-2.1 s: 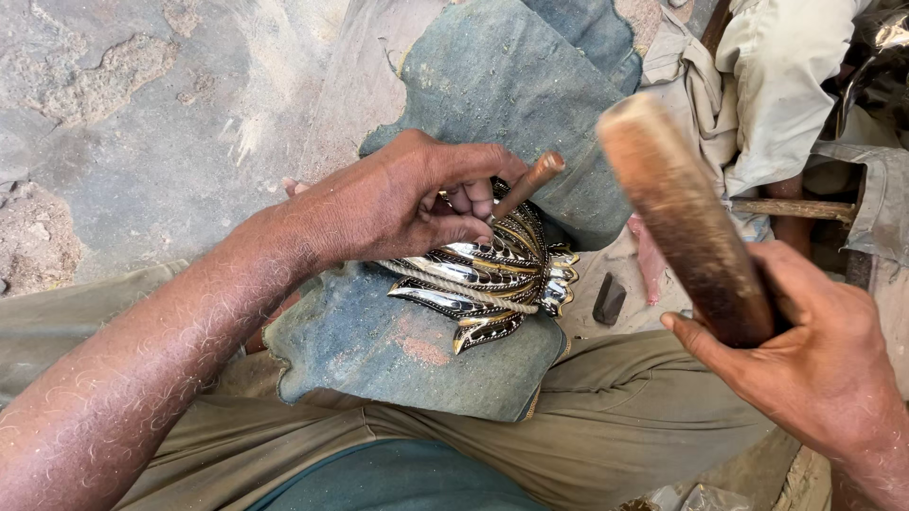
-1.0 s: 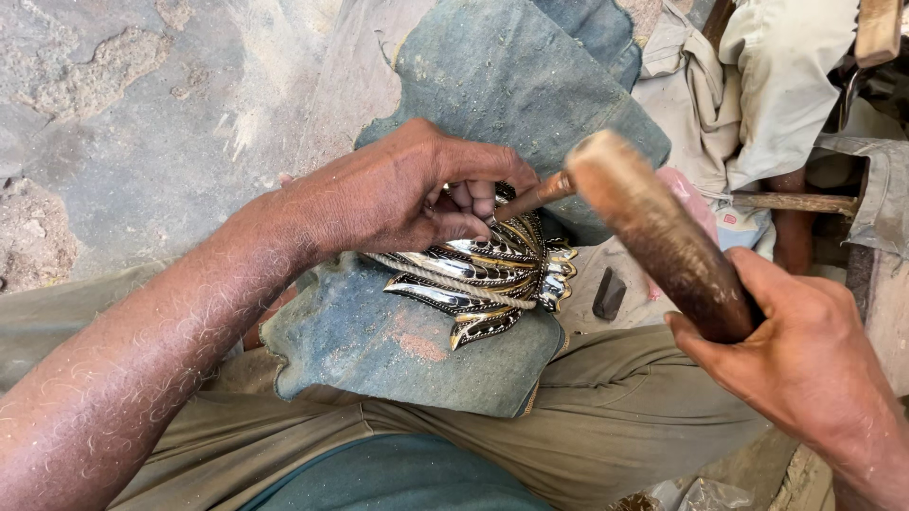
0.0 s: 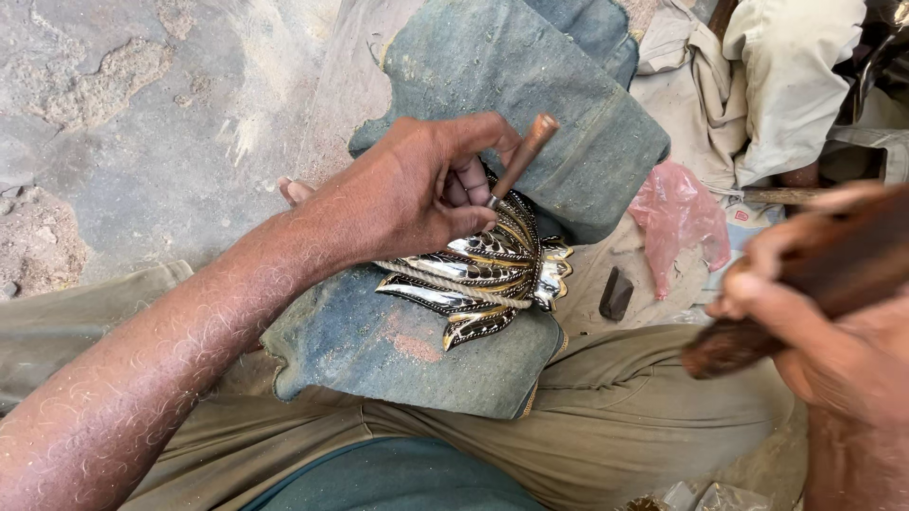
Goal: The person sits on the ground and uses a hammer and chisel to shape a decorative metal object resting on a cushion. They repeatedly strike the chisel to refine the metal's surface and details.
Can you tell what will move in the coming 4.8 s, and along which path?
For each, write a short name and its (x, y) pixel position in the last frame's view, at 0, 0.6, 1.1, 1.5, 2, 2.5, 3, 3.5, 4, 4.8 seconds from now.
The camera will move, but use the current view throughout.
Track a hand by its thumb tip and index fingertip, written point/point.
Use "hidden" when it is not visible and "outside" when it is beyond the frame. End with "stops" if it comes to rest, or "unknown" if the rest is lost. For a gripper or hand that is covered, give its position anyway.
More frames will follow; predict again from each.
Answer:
wooden mallet stick: (817, 284) (846, 279) (775, 179) (663, 200) (858, 162) (836, 226) (861, 304) (855, 360) (746, 287) (716, 376)
small chisel: (521, 160) (514, 172) (509, 180) (498, 195) (492, 162) (414, 153) (395, 213) (413, 224) (494, 272) (497, 306)
left hand: (491, 222)/(513, 157) (491, 228)/(508, 174) (483, 229)/(507, 178) (481, 229)/(510, 184) (484, 221)/(468, 188) (429, 215)/(417, 175) (400, 272)/(401, 206) (406, 274)/(418, 230) (453, 298)/(513, 254) (453, 312)/(520, 287)
right hand: (745, 285)/(810, 204) (764, 273)/(844, 216) (716, 283)/(744, 234) (699, 316)/(733, 238) (736, 257)/(754, 250) (743, 277)/(792, 213) (881, 322)/(847, 259) (903, 356)/(872, 262) (626, 383)/(673, 327) (634, 410)/(688, 385)

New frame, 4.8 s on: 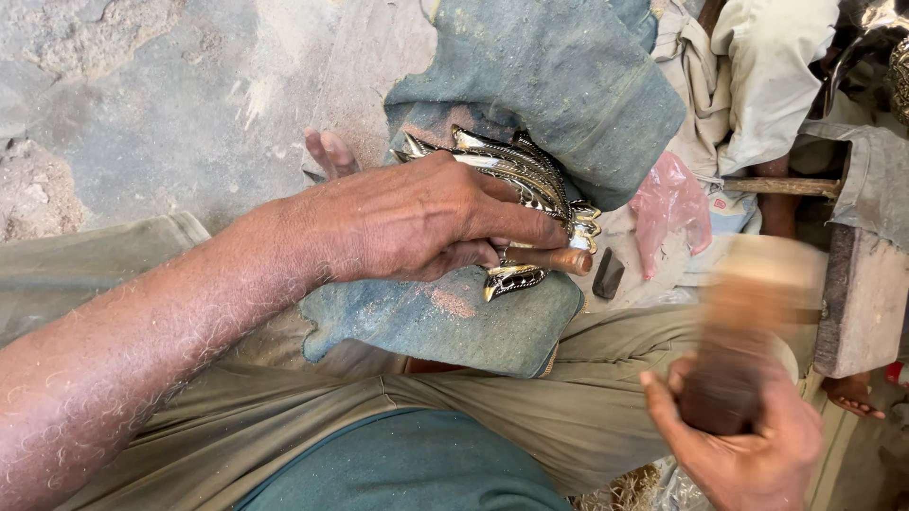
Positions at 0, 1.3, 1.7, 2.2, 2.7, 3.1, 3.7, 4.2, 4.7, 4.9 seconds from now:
wooden mallet stick: (741, 334) (653, 311) (722, 314) (653, 307) (769, 298) (651, 300) (785, 289) (817, 352) (806, 333) (780, 313)
small chisel: (547, 258) (543, 248) (550, 248) (546, 242) (544, 236) stops
left hand: (496, 266)/(574, 238) (494, 264)/(558, 228) (493, 266)/(558, 233) (488, 252)/(565, 223) (494, 252)/(553, 217) (482, 247)/(555, 214) (486, 254)/(554, 215) (493, 260)/(559, 216) (488, 256)/(554, 217) (485, 253)/(558, 212)
right hand: (659, 371)/(714, 344) (643, 375)/(670, 348) (652, 367)/(685, 337) (633, 381)/(664, 353) (663, 351)/(696, 325) (644, 368)/(678, 341) (663, 354)/(696, 331) (693, 336)/(721, 329) (660, 355)/(696, 334) (646, 345)/(682, 325)

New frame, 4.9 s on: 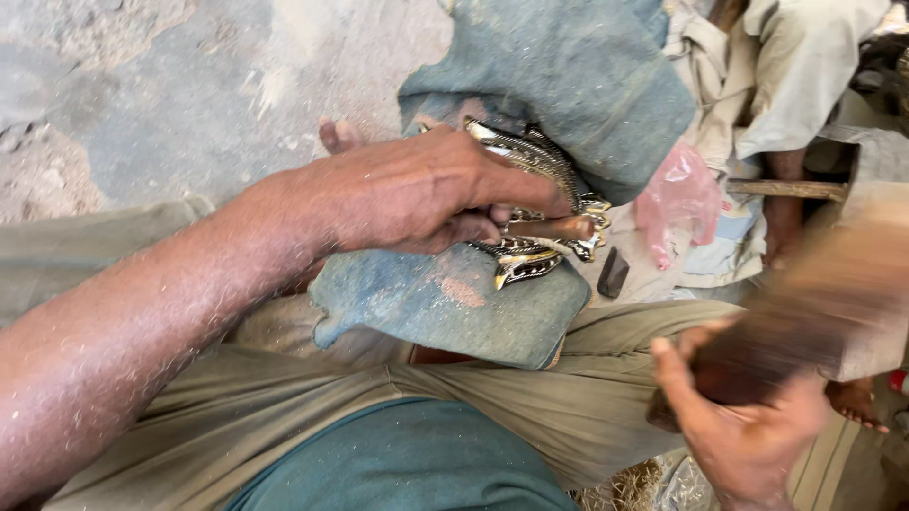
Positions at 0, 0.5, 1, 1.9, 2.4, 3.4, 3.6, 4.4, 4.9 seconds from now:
wooden mallet stick: (795, 312) (768, 257) (638, 252) (817, 294) (708, 230) (839, 210) (810, 208) (809, 205) (728, 175)
small chisel: (548, 227) (549, 229) (545, 225) (546, 180) (556, 213) (553, 210) (551, 206) (544, 210) (497, 211)
left hand: (492, 245)/(568, 204) (491, 243)/(559, 207) (495, 244)/(567, 200) (509, 230)/(549, 166) (512, 245)/(564, 183) (512, 241)/(559, 187) (515, 240)/(563, 179) (510, 243)/(560, 181) (506, 253)/(540, 202)
right hand: (655, 342)/(693, 322) (633, 320)/(670, 309) (607, 345)/(640, 318) (719, 322)/(764, 290) (732, 294)/(758, 254) (724, 275)/(751, 243) (732, 284)/(754, 243) (710, 293)/(738, 239) (709, 244)/(732, 205)

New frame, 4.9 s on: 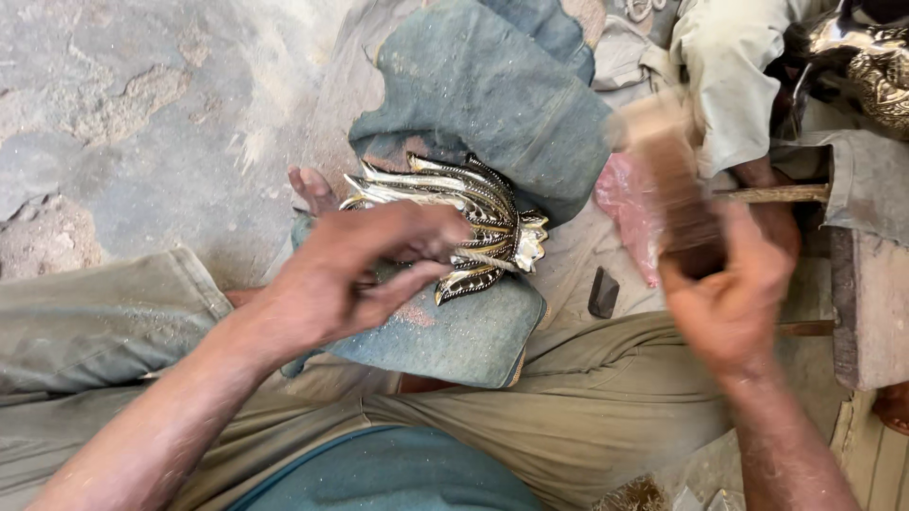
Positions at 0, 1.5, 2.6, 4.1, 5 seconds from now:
wooden mallet stick: (675, 185) (746, 100) (653, 79) (595, 221) (585, 207)
small chisel: (440, 238) (287, 203) (464, 149) (500, 191) (485, 180)
engraved lotus-shaped metal ornament: (457, 224) (457, 224) (499, 211) (509, 197) (509, 197)
thin beige rope: (476, 257) (412, 237) (484, 247) stops
left hand: (455, 275)/(475, 227) (291, 195)/(329, 181) (478, 179)/(475, 175) (474, 224)/(522, 176) (458, 222)/(502, 166)
right hand: (671, 251)/(681, 212) (674, 161)/(695, 119) (621, 167)/(632, 131) (620, 276)/(637, 236) (627, 258)/(631, 237)

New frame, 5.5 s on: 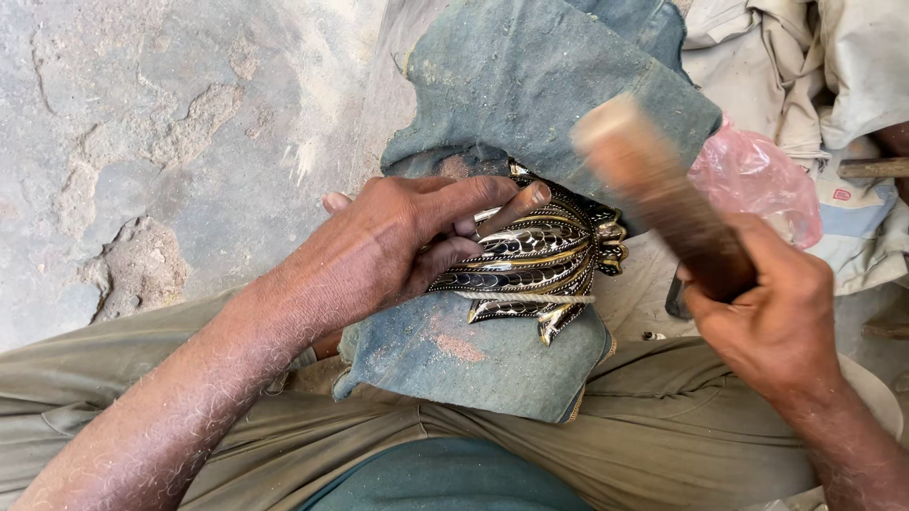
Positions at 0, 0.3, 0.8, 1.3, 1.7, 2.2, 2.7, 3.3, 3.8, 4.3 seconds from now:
wooden mallet stick: (665, 199) (790, 153) (790, 149) (745, 162) (661, 189) (713, 151) (676, 168) (832, 206) (828, 227) (785, 187)
small chisel: (511, 212) (511, 207) (506, 202) (512, 197) (507, 201) (496, 191) (501, 197) (516, 207) (515, 214) (523, 207)
left hand: (488, 248)/(531, 186) (472, 252)/(527, 188) (468, 244)/(524, 180) (473, 242)/(505, 193) (472, 239)/(514, 187) (472, 231)/(504, 172) (478, 239)/(505, 184) (471, 248)/(514, 195) (469, 256)/(521, 206) (479, 250)/(538, 192)
right hand: (696, 276)/(704, 237) (691, 270)/(705, 221) (699, 253)/(720, 223) (701, 257)/(716, 212) (704, 262)/(716, 213) (696, 255)/(713, 219) (694, 265)/(710, 225) (689, 283)/(716, 260) (695, 285)/(716, 259) (684, 289)/(701, 253)

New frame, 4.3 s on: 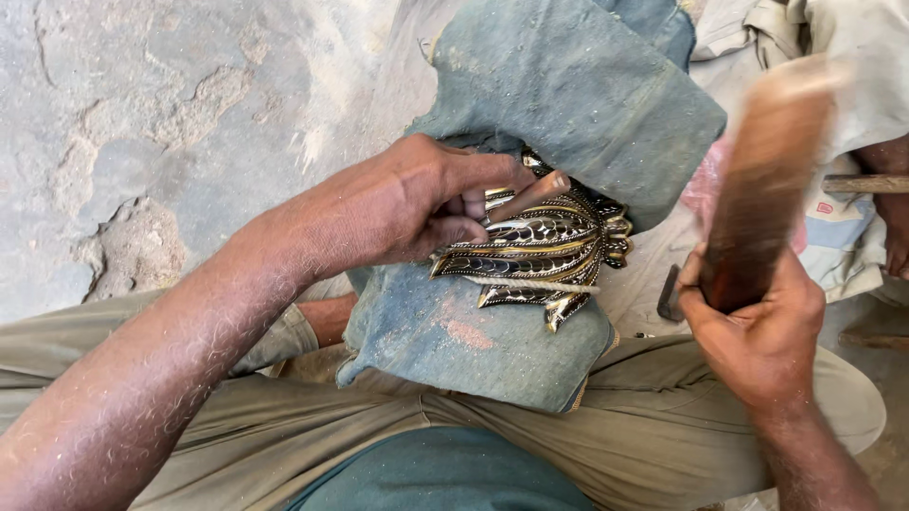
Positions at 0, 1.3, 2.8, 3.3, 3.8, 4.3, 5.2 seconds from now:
wooden mallet stick: (767, 185) (697, 193) (645, 209) (672, 179) (729, 176) (647, 204) (739, 131)
small chisel: (525, 199) (526, 192) (516, 187) (514, 184) (514, 182) (514, 181) (502, 168)
left hand: (482, 241)/(540, 185) (476, 233)/(529, 190) (462, 239)/(502, 195) (461, 236)/(514, 184) (466, 234)/(514, 183) (470, 236)/(519, 182) (473, 221)/(504, 163)
right hand: (675, 283)/(690, 247) (680, 281)/(690, 248) (672, 288)/(672, 245) (674, 285)/(675, 255) (668, 281)/(674, 244) (671, 278)/(679, 244) (720, 237)/(741, 197)

